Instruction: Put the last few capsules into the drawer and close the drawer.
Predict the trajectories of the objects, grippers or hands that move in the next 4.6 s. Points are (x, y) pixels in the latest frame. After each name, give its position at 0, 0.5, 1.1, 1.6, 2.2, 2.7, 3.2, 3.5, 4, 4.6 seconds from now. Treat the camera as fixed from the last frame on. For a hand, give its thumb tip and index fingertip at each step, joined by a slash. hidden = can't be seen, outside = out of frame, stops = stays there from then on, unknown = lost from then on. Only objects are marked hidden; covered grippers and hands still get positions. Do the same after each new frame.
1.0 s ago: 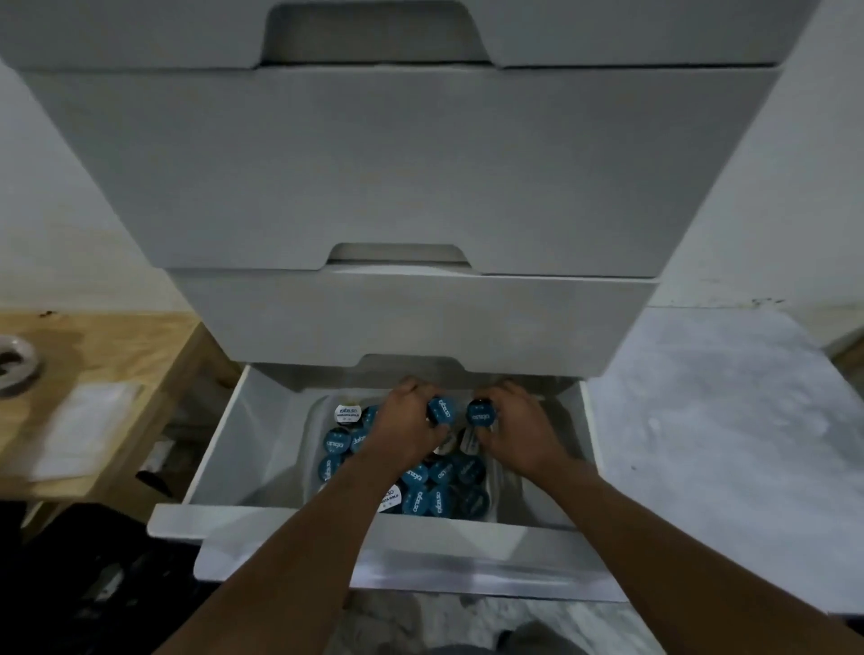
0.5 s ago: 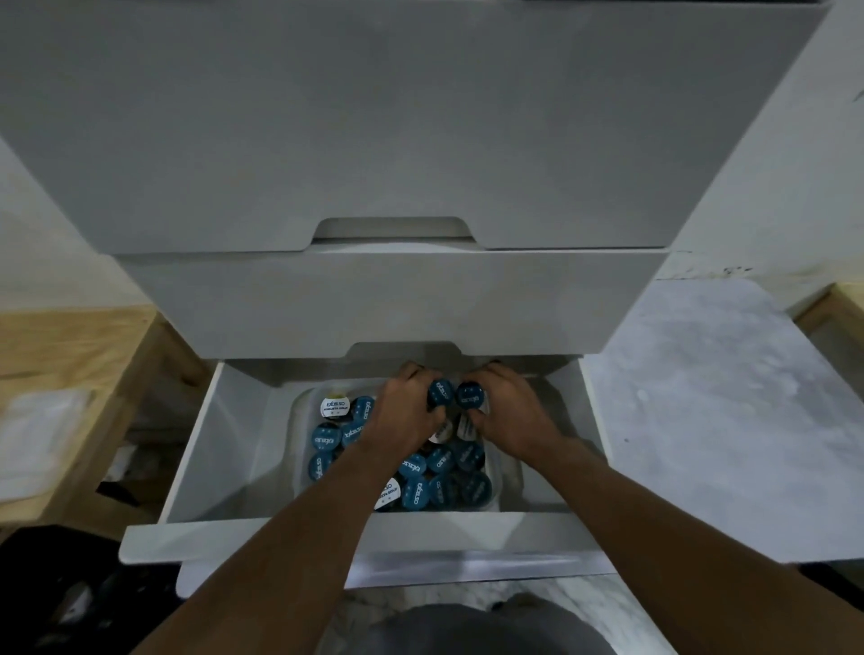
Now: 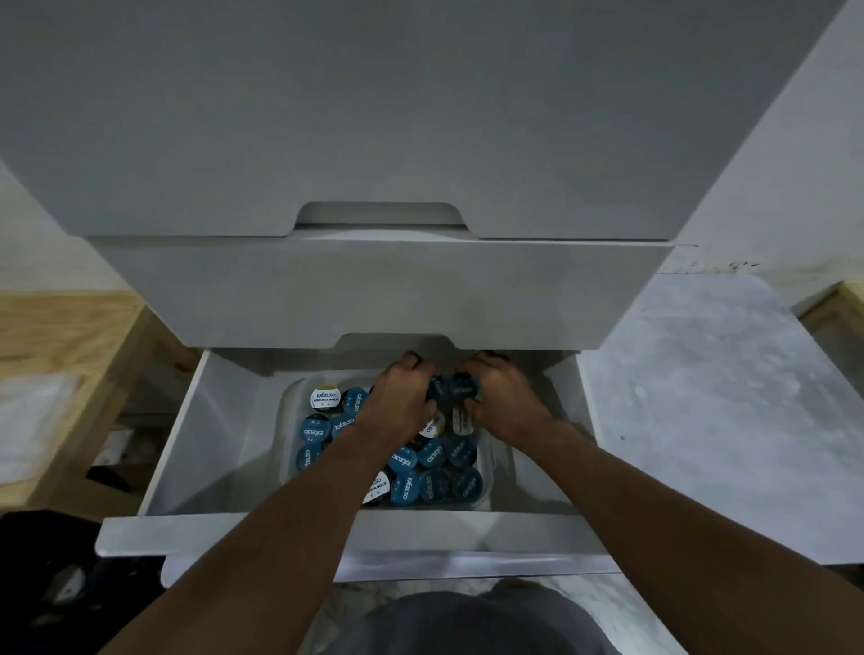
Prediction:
white drawer: (391, 520) (391, 520) (391, 520) (391, 520) (391, 520) (390, 506) (385, 498) (382, 499) (389, 454) (395, 392)
left hand: (432, 399)/(434, 369) (416, 390)/(423, 381) (409, 394)/(415, 380) (380, 406)/(385, 385) (359, 434)/(363, 422) (327, 578)/(322, 535) (307, 553)/(308, 519) (304, 553)/(304, 528) (312, 497)/(310, 482) (334, 397)/(316, 359)
right hand: (468, 399)/(458, 374) (463, 393)/(463, 377) (458, 396)/(459, 378) (449, 410)/(455, 385) (459, 452)/(461, 439) (470, 589)/(476, 545) (468, 550)/(476, 537) (463, 552)/(473, 543) (470, 493)/(476, 490) (460, 390)/(485, 345)

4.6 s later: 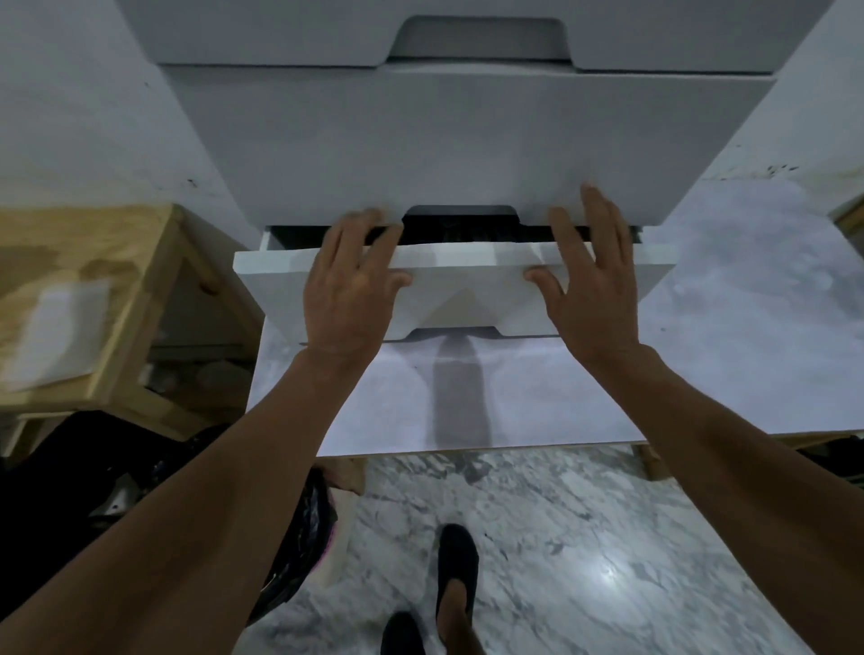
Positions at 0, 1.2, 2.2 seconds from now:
white drawer: (456, 275) (454, 263) (454, 256)
left hand: (406, 270)/(388, 230) (405, 252)/(365, 181) (408, 228)/(353, 166)
right hand: (532, 261)/(559, 213) (527, 243)/(551, 195) (518, 225)/(579, 161)

